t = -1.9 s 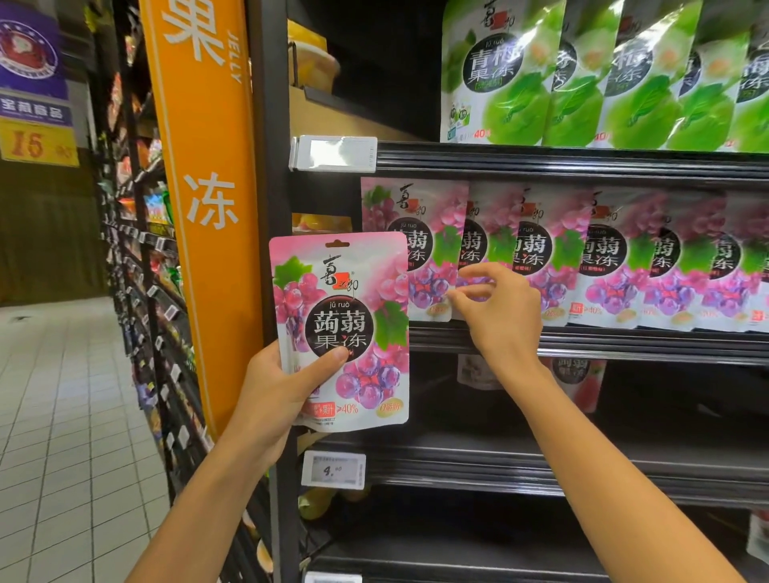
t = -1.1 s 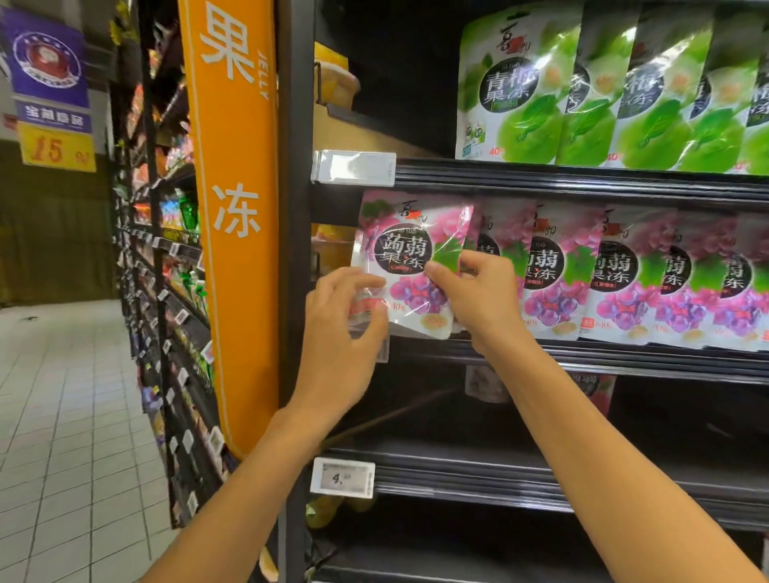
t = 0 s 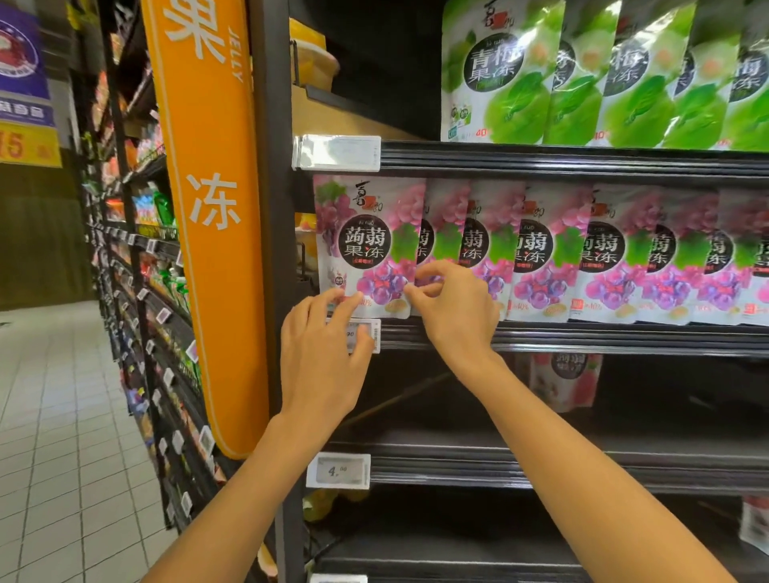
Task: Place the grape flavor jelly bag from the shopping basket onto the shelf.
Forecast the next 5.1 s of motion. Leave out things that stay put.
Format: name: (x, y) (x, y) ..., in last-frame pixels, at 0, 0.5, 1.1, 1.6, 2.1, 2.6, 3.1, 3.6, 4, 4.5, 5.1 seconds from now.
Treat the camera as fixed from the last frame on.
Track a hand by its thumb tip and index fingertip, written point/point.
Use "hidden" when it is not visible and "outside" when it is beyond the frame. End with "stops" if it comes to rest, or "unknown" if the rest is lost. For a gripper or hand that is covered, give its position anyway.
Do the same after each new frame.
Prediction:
left hand: (364, 325)/(356, 293) (409, 318)/(407, 280) (454, 329)/(455, 292) (520, 341)/(518, 303) (548, 350)/(548, 315) (577, 337)/(578, 303) (626, 338)/(618, 304) (673, 342)/(676, 306) (694, 339)/(700, 303) (702, 339)/(708, 303) (713, 341)/(716, 302)
right hand: (407, 280)/(413, 273) (451, 277)/(447, 290) (512, 274)/(517, 278) (553, 281)/(549, 284) (584, 294)/(580, 302) (650, 289)/(650, 291) (677, 297)/(670, 303) (707, 307)/(704, 319) (753, 297)/(753, 292) (740, 297)/(733, 304) (765, 301)/(756, 307)

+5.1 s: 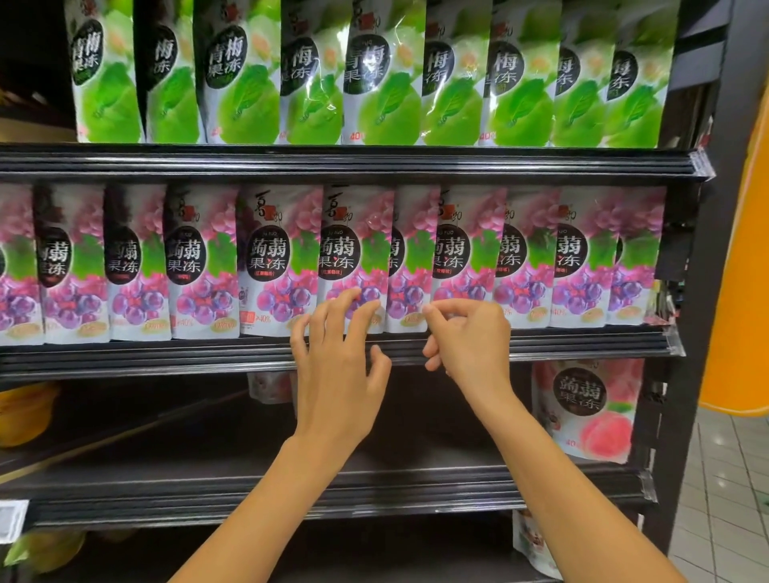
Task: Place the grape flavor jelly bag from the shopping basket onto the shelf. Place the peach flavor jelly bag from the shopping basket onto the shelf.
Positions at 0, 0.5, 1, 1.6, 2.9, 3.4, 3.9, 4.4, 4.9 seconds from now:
left hand: (372, 350)/(374, 307) (438, 350)/(445, 309) (470, 348)/(478, 306) (507, 350)/(516, 309) (488, 428)/(497, 406) outside outside outside outside
right hand: (431, 303)/(423, 310) (490, 304)/(483, 315) (552, 303)/(556, 306) (582, 301)/(582, 304) (561, 397)/(545, 404) outside outside outside outside

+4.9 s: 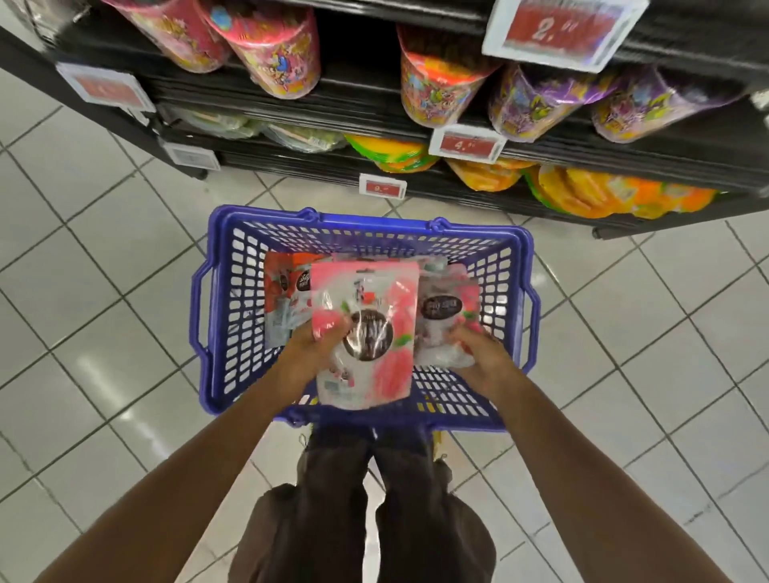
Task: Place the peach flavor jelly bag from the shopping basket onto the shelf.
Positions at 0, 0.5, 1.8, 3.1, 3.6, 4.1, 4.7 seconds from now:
peach jelly bag: (445, 315) (611, 319) hidden hidden hidden hidden hidden
peach jelly bag: (365, 333) (379, 308) hidden hidden hidden hidden hidden
left hand: (350, 319)/(354, 328) (370, 351)/(372, 317) unknown
right hand: (440, 340)/(435, 327) (530, 411)/(520, 378) unknown

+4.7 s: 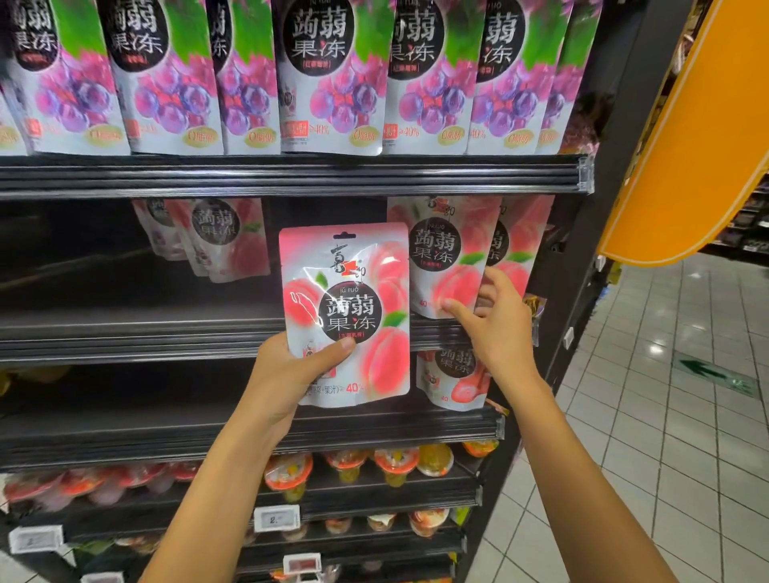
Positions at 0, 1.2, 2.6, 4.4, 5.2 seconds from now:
peach jelly bag: (442, 252) (454, 248) (476, 257) hidden hidden
peach jelly bag: (347, 314) (368, 258) (396, 262) hidden hidden
left hand: (353, 343)/(347, 328) (365, 316)/(368, 288) (394, 314)/(407, 284) outside outside
right hand: (441, 297)/(465, 273) (392, 293)/(406, 272) (491, 287)/(485, 290) outside outside

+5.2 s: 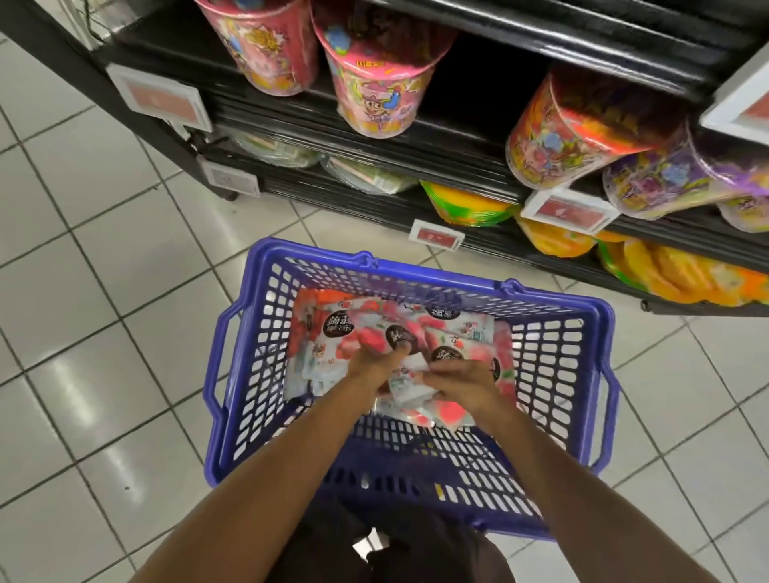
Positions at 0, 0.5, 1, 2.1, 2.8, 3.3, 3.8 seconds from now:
peach jelly bag: (454, 379) (458, 374) (431, 372) hidden hidden hidden hidden
peach jelly bag: (394, 351) (376, 361) (355, 363) hidden hidden hidden hidden
left hand: (406, 345)/(394, 357) (375, 391)/(378, 381) (348, 381)/(351, 372) unknown
right hand: (420, 380)/(423, 369) (468, 340)/(461, 326) (421, 378)/(457, 361) unknown

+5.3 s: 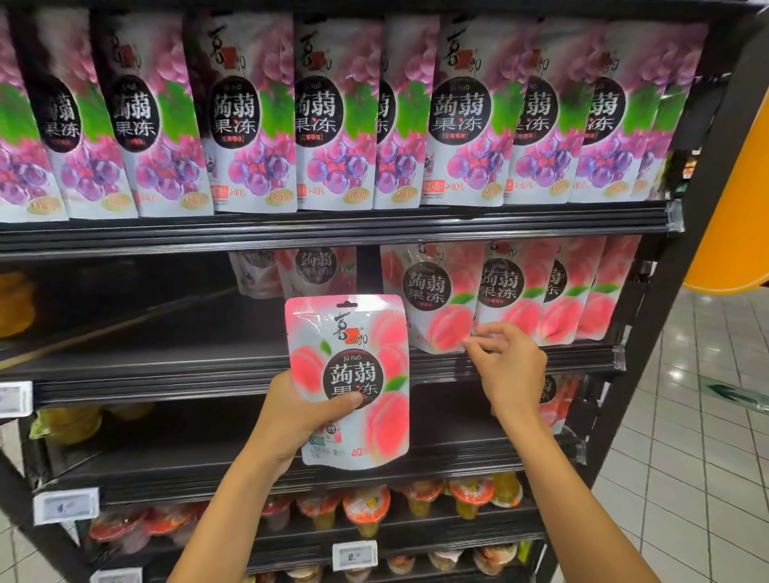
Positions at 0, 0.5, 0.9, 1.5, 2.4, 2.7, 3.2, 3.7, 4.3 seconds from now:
peach jelly bag: (350, 380) (352, 376) (374, 354) (370, 300) (371, 297) (388, 297) (399, 312) (399, 312) hidden
left hand: (360, 406)/(344, 377) (361, 401)/(346, 372) (377, 362)/(359, 335) (372, 358)/(361, 321) (369, 368)/(370, 328) (385, 368)/(387, 329) (384, 372)/(383, 335) (327, 522)/(336, 514) outside
right hand: (467, 339)/(475, 334) (477, 334)/(489, 327) (394, 370)/(387, 364) (384, 306)/(389, 328) (403, 332)/(408, 320) (422, 333)/(430, 327) (431, 340)/(437, 339) (384, 494)/(384, 488) outside

